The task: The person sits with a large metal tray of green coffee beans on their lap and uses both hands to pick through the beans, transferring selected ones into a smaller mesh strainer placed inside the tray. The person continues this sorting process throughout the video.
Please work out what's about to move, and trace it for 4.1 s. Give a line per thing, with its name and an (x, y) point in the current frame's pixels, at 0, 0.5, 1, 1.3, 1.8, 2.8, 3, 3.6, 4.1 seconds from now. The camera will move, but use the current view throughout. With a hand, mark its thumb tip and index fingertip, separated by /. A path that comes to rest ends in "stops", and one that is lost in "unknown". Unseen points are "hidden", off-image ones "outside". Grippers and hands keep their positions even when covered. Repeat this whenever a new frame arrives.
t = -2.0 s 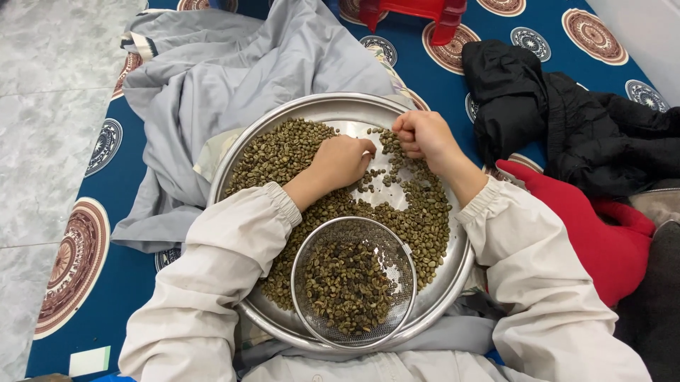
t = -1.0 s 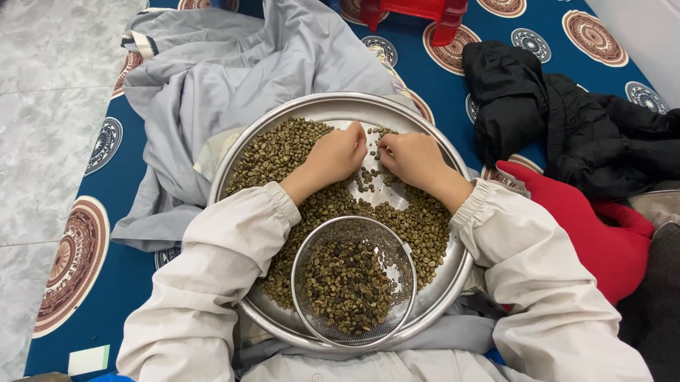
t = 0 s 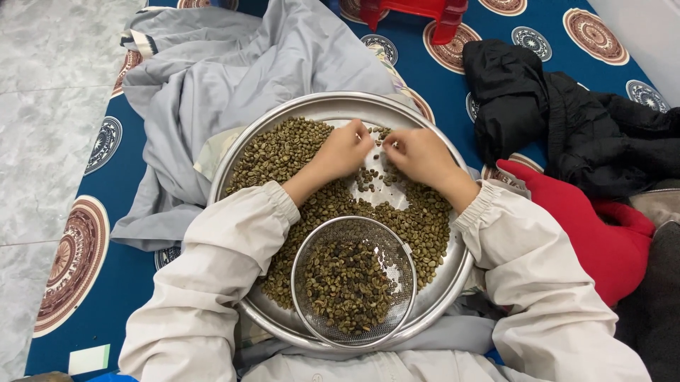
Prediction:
left hand: (370, 141)/(367, 144) (369, 155)/(370, 149) (367, 144)/(362, 141) (354, 120)/(352, 126) (363, 148)/(365, 147) (364, 151)/(365, 157) (364, 151)/(367, 152) (378, 154)/(372, 150) (352, 132)/(356, 131)
right hand: (389, 150)/(387, 146) (385, 144)/(379, 135) (380, 136)/(378, 135) (414, 102)/(402, 102) (393, 144)/(387, 141) (388, 138)/(382, 139) (389, 138)/(389, 141) (403, 127)/(390, 134) (386, 139)/(385, 136)

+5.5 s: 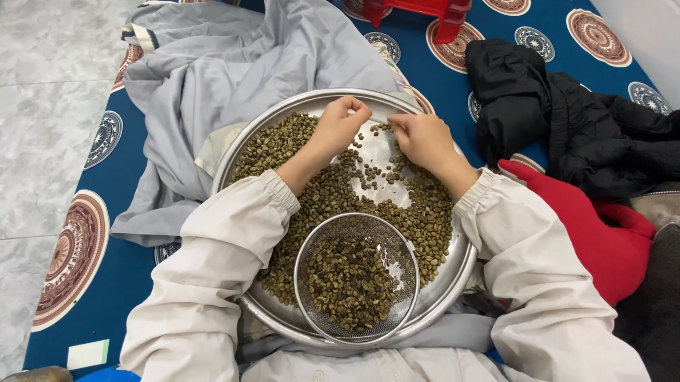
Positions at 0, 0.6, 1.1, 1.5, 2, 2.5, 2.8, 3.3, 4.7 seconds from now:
left hand: (366, 115)/(368, 115) (358, 116)/(353, 119) (365, 126)/(369, 133) (357, 126)/(367, 132) (374, 147)/(384, 143) (378, 155)/(380, 154) (379, 157)/(379, 153) (357, 128)/(360, 135) (364, 134)/(365, 137)
right hand: (403, 126)/(390, 120) (386, 133)/(387, 133) (369, 136)/(367, 136) (381, 132)/(378, 126) (408, 108)/(409, 115) (421, 139)/(413, 140) (397, 146)/(395, 142) (388, 143)/(384, 140) (415, 127)/(406, 133)

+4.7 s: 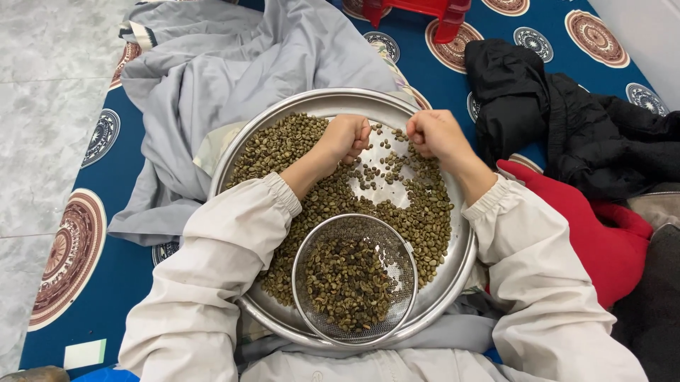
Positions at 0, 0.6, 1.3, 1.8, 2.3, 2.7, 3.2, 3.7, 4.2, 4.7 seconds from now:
left hand: (364, 133)/(364, 136) (362, 134)/(364, 137) (367, 123)/(374, 141) (383, 134)/(376, 157) (367, 146)/(369, 142) (384, 163)/(383, 160) (377, 150)/(373, 146) (384, 163)/(387, 168) (383, 164)/(384, 162) (375, 148)/(374, 154)
right hand: (414, 126)/(406, 132) (397, 135)/(399, 133) (381, 129)/(379, 126) (408, 152)/(400, 146) (409, 155)/(405, 152) (403, 164)/(398, 156) (402, 144)/(402, 143) (409, 151)/(405, 160) (394, 170)/(398, 165) (440, 128)/(428, 122)

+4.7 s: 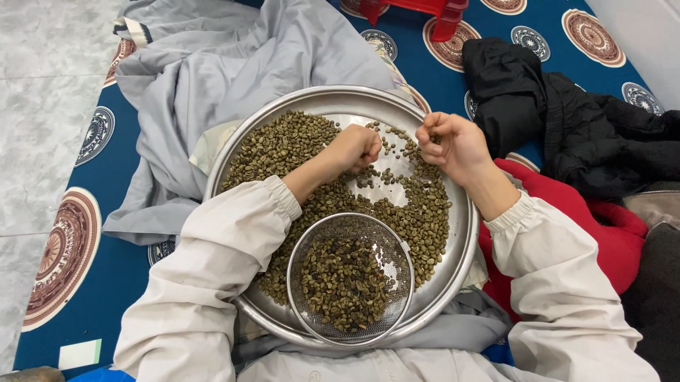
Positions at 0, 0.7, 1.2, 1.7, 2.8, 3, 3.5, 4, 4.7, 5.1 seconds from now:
left hand: (373, 147)/(372, 153) (381, 164)/(379, 164) (367, 130)/(368, 136) (362, 139)/(373, 143) (375, 129)/(375, 148) (382, 134)/(381, 156) (387, 132)/(381, 147) (386, 133)/(377, 148) (388, 134)/(383, 155) (386, 139)/(383, 159)
right hand: (438, 127)/(426, 121) (396, 170)/(394, 166) (443, 119)/(439, 124) (411, 155)/(404, 150) (397, 155)/(400, 153) (389, 150)/(392, 150) (397, 146)/(393, 143) (392, 154)/(392, 153) (387, 150)/(380, 150) (400, 140)/(396, 143)

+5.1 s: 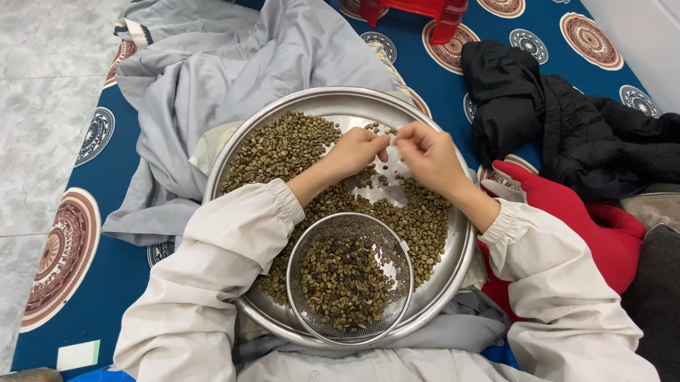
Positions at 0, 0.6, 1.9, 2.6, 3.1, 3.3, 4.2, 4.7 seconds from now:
left hand: (387, 140)/(383, 160) (370, 154)/(372, 155) (357, 131)/(365, 141) (357, 136)/(365, 146) (366, 140)/(370, 141) (380, 152)/(382, 155) (390, 122)/(392, 154) (367, 117)/(349, 156)
right hand: (401, 141)/(397, 144) (440, 115)/(430, 118) (412, 141)/(409, 144) (387, 176)/(382, 172) (430, 136)/(420, 132) (430, 142)/(416, 149) (420, 138)/(413, 141) (350, 268)/(346, 250)

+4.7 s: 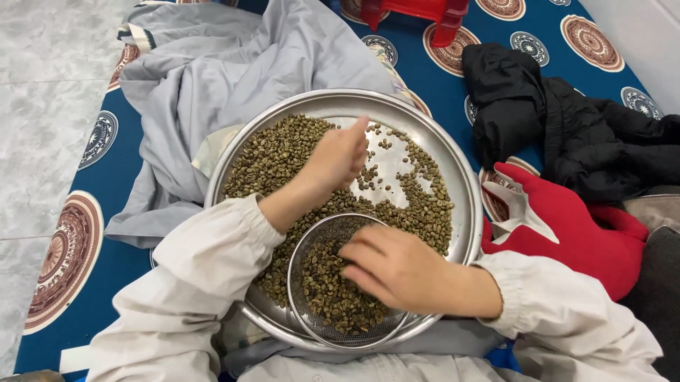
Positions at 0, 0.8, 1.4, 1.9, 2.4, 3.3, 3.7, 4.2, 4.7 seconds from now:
large round metal tray of coffee beans: (343, 220) (343, 220) (340, 225) (358, 200) (357, 199) (364, 226) stops
small round mesh strainer: (351, 280) (351, 280) (350, 284) (413, 244) (441, 202) (439, 260) stops
left hand: (364, 119)/(347, 158) (363, 302)/(398, 276) (228, 153)/(214, 129) (265, 217)/(225, 171) (346, 363)/(343, 285) (309, 134)/(301, 117) (376, 148)/(367, 143) (287, 165)/(292, 156) (353, 127)/(354, 117)
right hand: (348, 270)/(344, 252) (394, 344)/(356, 344) (464, 238)/(478, 218) (458, 130)/(464, 115) (440, 109)/(450, 131) (469, 123)/(490, 135) (376, 119)/(374, 117) (393, 115)/(389, 117) (387, 99)/(383, 103)

